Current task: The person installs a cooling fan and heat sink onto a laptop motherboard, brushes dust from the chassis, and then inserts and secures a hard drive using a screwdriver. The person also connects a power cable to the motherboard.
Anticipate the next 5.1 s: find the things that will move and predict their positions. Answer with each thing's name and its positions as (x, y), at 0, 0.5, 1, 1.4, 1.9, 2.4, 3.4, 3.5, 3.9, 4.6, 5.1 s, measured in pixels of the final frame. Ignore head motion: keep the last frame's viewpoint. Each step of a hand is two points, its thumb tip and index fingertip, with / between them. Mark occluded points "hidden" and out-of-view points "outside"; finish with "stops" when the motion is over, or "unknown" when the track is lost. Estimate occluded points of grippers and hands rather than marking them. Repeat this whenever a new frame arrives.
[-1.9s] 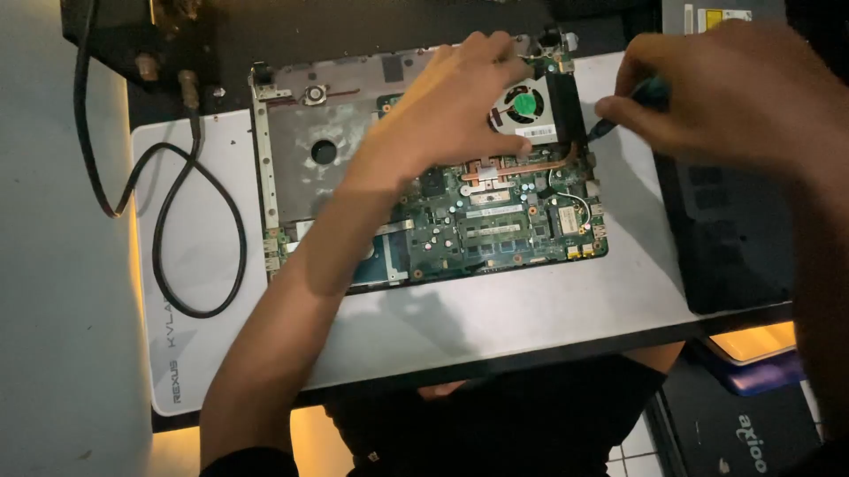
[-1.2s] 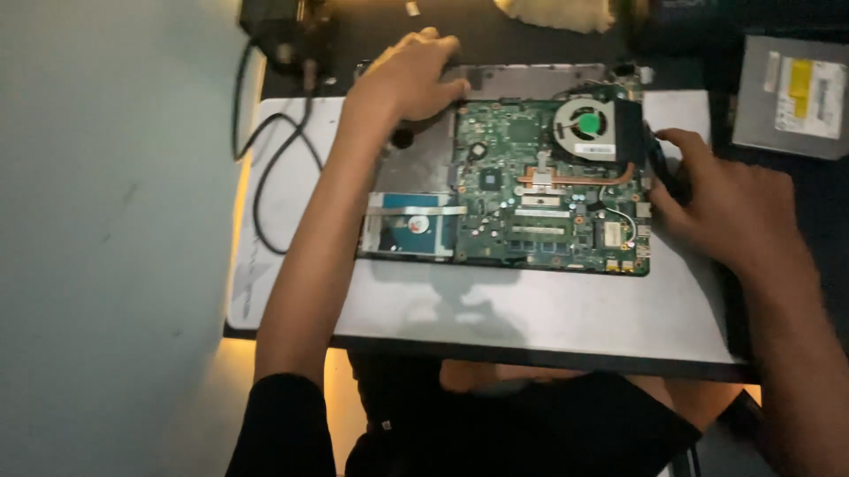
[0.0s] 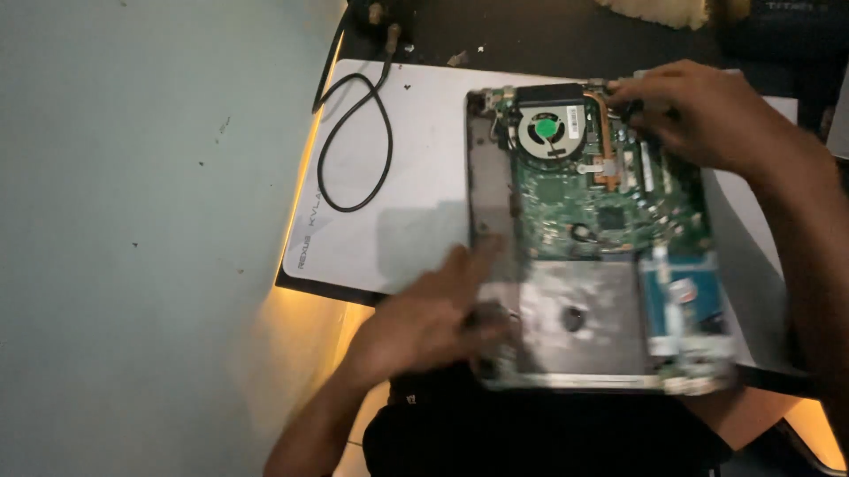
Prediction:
open laptop chassis with green motherboard: (594, 238) (621, 237) (613, 239) (567, 238) (528, 262) (595, 208) (599, 191) stops
silver cooling fan with green hub: (548, 130) (548, 130) (548, 130) (548, 130) (548, 130) (548, 130) (503, 194) stops
left hand: (522, 328)/(507, 240) (520, 272)/(503, 241) (545, 147)/(524, 101) (480, 261)/(450, 135) (432, 333)/(412, 223) (516, 305)/(464, 206) (487, 188)/(502, 156) (481, 200)/(498, 159) (472, 244)/(496, 163) (460, 225)/(496, 160) (475, 224)/(492, 162)
right hand: (643, 128)/(614, 100) (708, 135)/(695, 93) (694, 303)/(742, 258) (710, 252)/(754, 195) (781, 308)/outside unknown

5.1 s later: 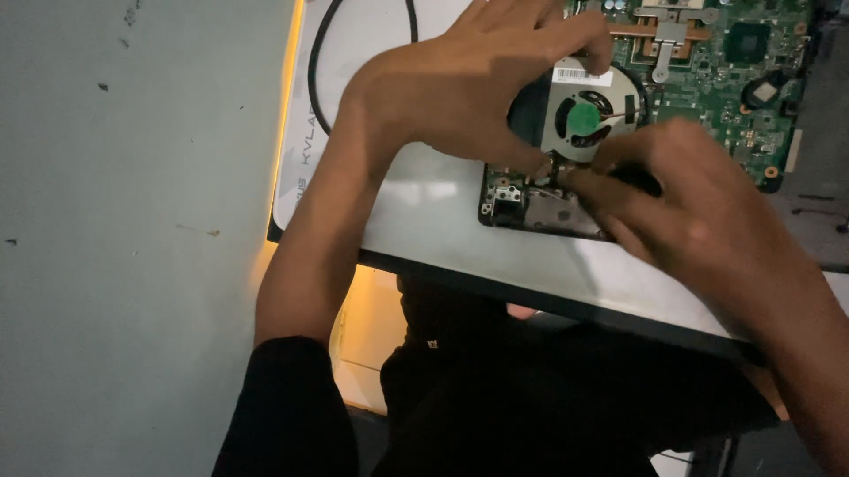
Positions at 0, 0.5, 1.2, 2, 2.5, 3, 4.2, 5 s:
silver cooling fan with green hub: (584, 118) (586, 119) (605, 127) (606, 123) (608, 123) (615, 124) (621, 114) (660, 99)
left hand: (545, 164)/(586, 71) (547, 168)/(591, 75) (552, 163)/(599, 81) (570, 153)/(623, 66) (561, 156)/(606, 82) (586, 159)/(622, 76) (589, 164)/(631, 55) (650, 92)/(629, 57)
right hand: (589, 204)/(570, 168) (582, 193)/(587, 160) (612, 172)/(618, 155) (603, 176)/(612, 158) (630, 177)/(644, 126) (628, 156)/(640, 132) (664, 159)/(661, 124) (676, 156)/(648, 113)

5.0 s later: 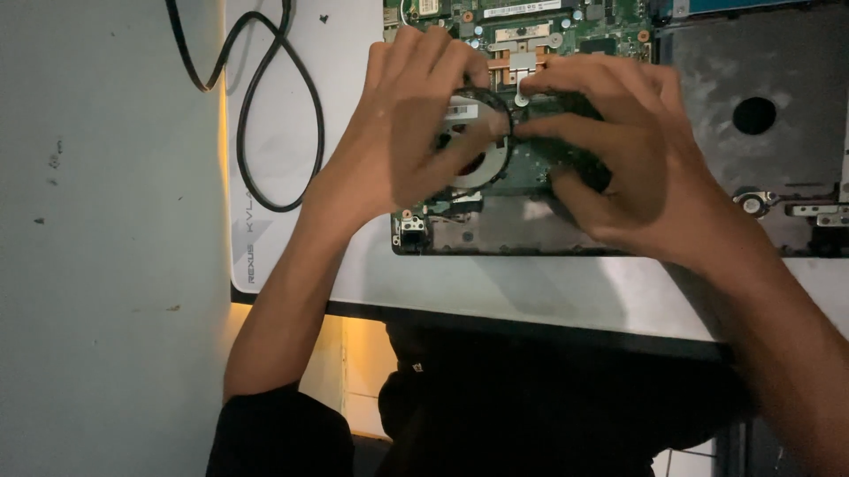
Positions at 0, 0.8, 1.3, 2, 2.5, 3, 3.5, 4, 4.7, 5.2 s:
silver cooling fan with green hub: (471, 140) (472, 149) (463, 149) (461, 151) (467, 149) (468, 150) (464, 158) (465, 158) (466, 161) (459, 157)
left hand: (498, 123)/(482, 93) (475, 78)/(467, 98) (465, 82)/(461, 101) (461, 85)/(464, 94) (477, 67)/(475, 83) (470, 63)/(478, 80) (475, 64)/(475, 91) (455, 83)/(440, 100) (423, 84)/(430, 85) (419, 89)/(428, 90)
right hand: (566, 166)/(526, 133) (546, 169)/(519, 110) (543, 175)/(509, 108) (524, 157)/(501, 101) (520, 167)/(502, 101) (503, 168)/(504, 102) (508, 160)/(496, 97) (494, 161)/(481, 94) (497, 164)/(471, 94) (488, 150)/(450, 95)

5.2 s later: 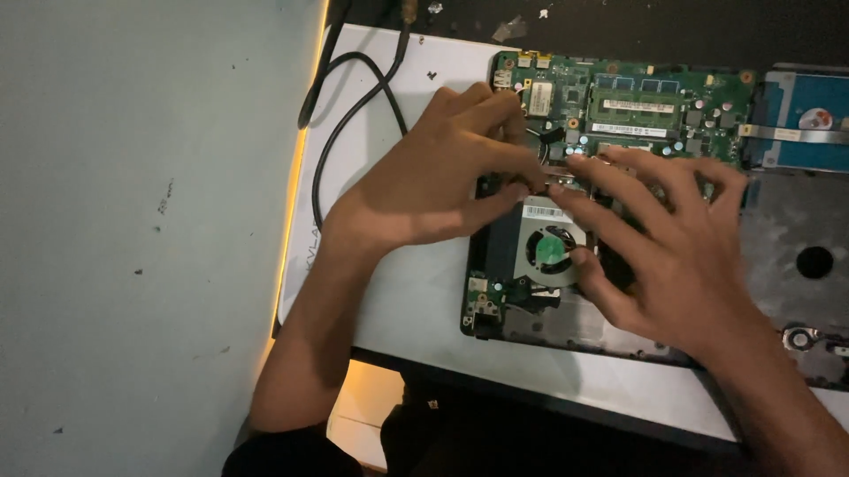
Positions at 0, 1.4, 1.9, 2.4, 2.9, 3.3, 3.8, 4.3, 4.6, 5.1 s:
left hand: (531, 185)/(541, 188) (514, 123)/(519, 122) (524, 116)/(525, 110) (529, 119)/(534, 109) (531, 119)/(544, 102) (529, 138)/(543, 101) (502, 125)/(513, 132) (508, 133)/(515, 140) stops
right hand: (576, 245)/(553, 190) (575, 244)/(554, 193) (561, 236)/(552, 188) (553, 182)/(553, 193) (540, 186)/(548, 186) (548, 188)/(544, 174) (530, 191)/(535, 185) (536, 188)/(529, 177) (533, 196)/(517, 183) (549, 207)/(529, 191)

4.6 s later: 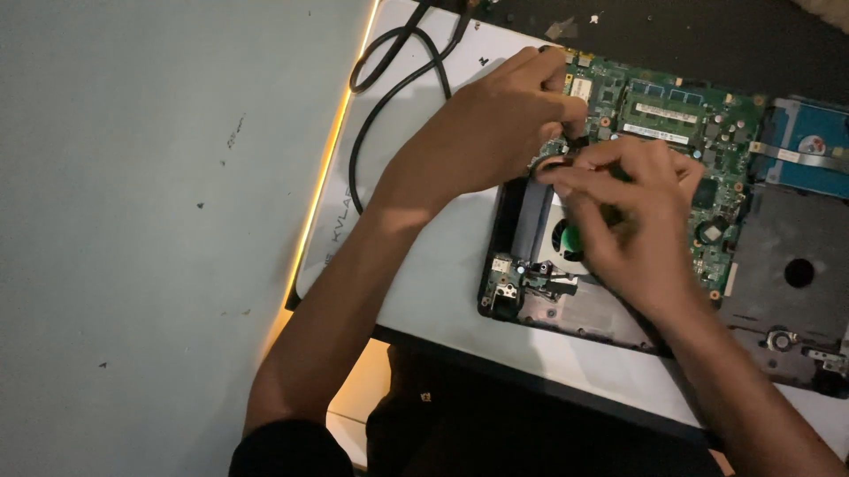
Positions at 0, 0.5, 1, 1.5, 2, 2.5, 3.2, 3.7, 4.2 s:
left hand: (546, 121)/(556, 133) (549, 125)/(554, 130) (559, 113)/(573, 97) (552, 93)/(543, 96) (509, 116)/(534, 98) (536, 117)/(551, 116) (535, 118)/(560, 103) (583, 97)/(559, 106) (575, 236)/(514, 159)
right hand: (566, 187)/(550, 173) (579, 198)/(565, 179) (608, 204)/(593, 177) (676, 185)/(669, 157) (662, 195)/(680, 118) (664, 192)/(679, 123) (662, 191)/(679, 120) (773, 163)/(821, 85) (746, 301)/(805, 241)

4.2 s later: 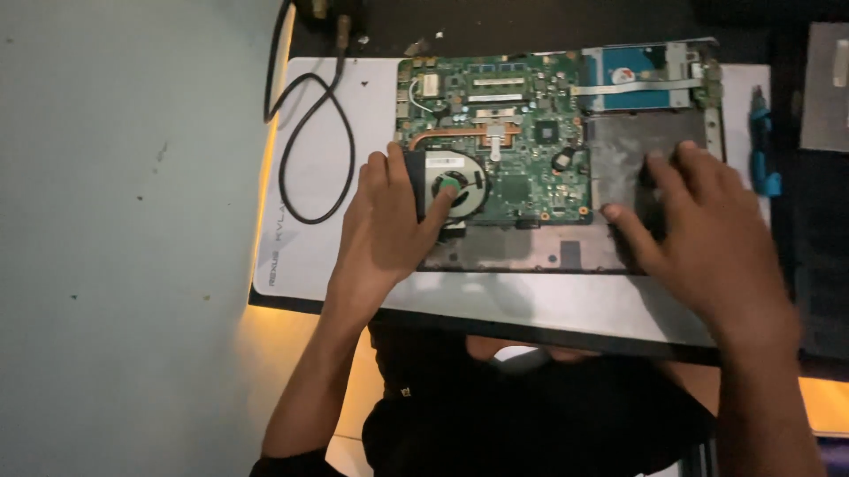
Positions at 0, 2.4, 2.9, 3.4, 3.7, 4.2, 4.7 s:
blue-handled paint brush: hidden hidden (568, 62) (572, 134) (512, 208) (508, 278) (712, 200)
left hand: (450, 187)/(396, 143) (370, 78)/(366, 48) (388, 81)/(382, 51) (396, 79)/(389, 55) (402, 83)/(393, 55) (401, 91)/(392, 62) (450, 135)/(452, 126)

